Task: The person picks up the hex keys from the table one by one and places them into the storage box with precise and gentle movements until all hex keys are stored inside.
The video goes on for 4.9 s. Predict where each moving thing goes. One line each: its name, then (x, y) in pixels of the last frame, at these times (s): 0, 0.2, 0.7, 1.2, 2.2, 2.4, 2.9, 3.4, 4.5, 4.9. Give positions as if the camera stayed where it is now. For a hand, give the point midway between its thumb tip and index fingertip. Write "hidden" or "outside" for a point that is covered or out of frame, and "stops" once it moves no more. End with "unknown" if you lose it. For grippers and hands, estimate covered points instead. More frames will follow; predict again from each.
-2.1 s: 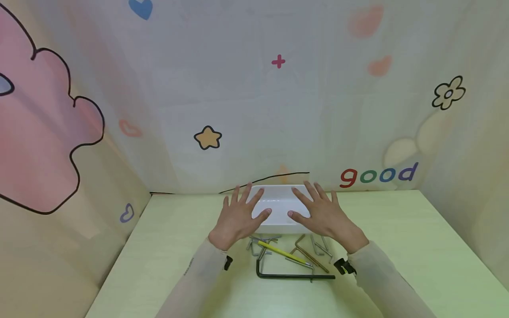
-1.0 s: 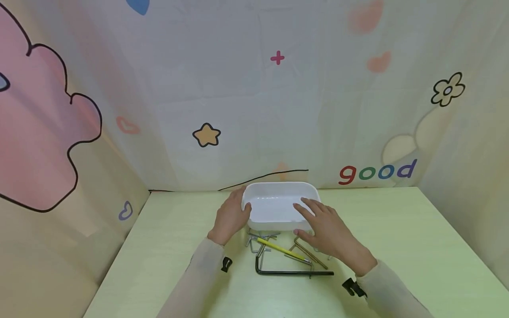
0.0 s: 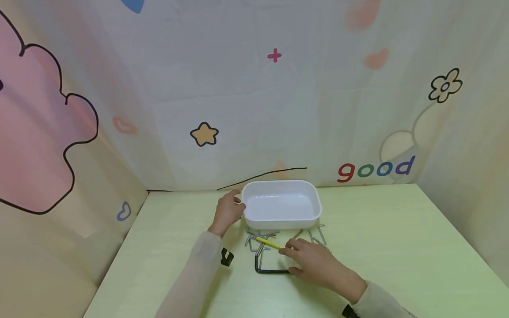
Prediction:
large black hex key: (287, 272) (287, 272) (287, 272) (288, 272) (288, 272) (288, 273) (288, 272) (288, 265) (292, 248) (295, 242)
right hand: (285, 254) (287, 259) (288, 264) (289, 263) (296, 264) (295, 264) (296, 263) (297, 256) (300, 240) (302, 235)

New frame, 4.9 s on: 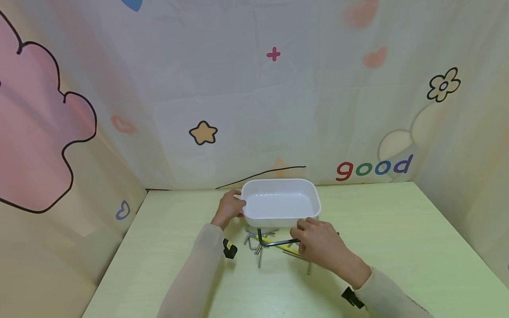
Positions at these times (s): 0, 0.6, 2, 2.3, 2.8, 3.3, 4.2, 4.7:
large black hex key: (293, 240) (295, 221) (284, 197) (283, 196) (283, 194) (281, 196) (279, 200) (275, 207)
right hand: (301, 234) (299, 218) (289, 195) (287, 194) (285, 192) (285, 195) (286, 198) (281, 195)

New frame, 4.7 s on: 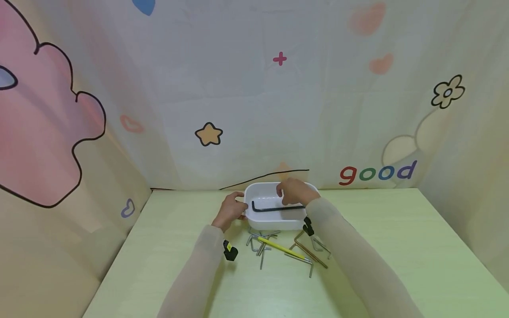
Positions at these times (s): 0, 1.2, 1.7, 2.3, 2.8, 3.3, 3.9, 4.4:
right hand: (284, 197) (280, 207) (280, 218) (279, 234) (280, 239) stops

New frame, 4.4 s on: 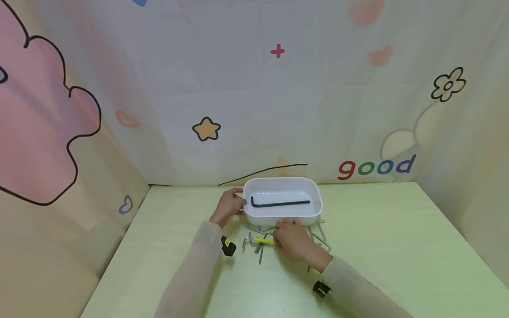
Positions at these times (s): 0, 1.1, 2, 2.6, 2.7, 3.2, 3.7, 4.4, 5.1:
yellow hex key: (275, 243) (278, 232) (283, 208) (283, 196) (283, 194) (282, 190) (282, 190) (280, 194) (281, 211)
right hand: (279, 239) (283, 230) (288, 208) (286, 196) (286, 194) (283, 189) (283, 189) (281, 192) (281, 194)

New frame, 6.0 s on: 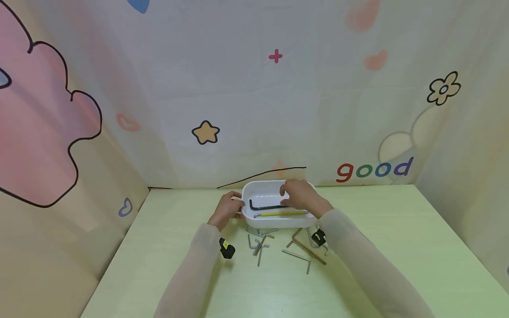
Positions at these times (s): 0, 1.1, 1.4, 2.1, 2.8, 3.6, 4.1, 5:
silver hex key: (300, 257) (300, 257) (300, 257) (300, 257) (300, 257) (299, 254) (298, 251) (297, 234)
right hand: (283, 198) (285, 211) (289, 216) (296, 237) (303, 246) (302, 248) (303, 246) (301, 232)

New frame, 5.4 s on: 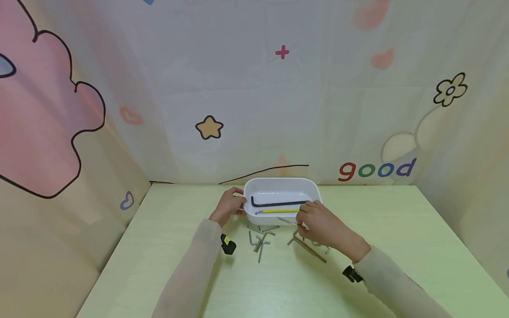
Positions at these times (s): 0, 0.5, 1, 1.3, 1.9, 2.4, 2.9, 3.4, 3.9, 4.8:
silver hex key: (297, 224) (292, 213) (291, 202) (289, 196) (285, 190) (283, 191) (282, 191) (275, 203) stops
right hand: (300, 222) (296, 212) (295, 202) (291, 197) (288, 191) (288, 191) (285, 191) (281, 189) (279, 187) (292, 203)

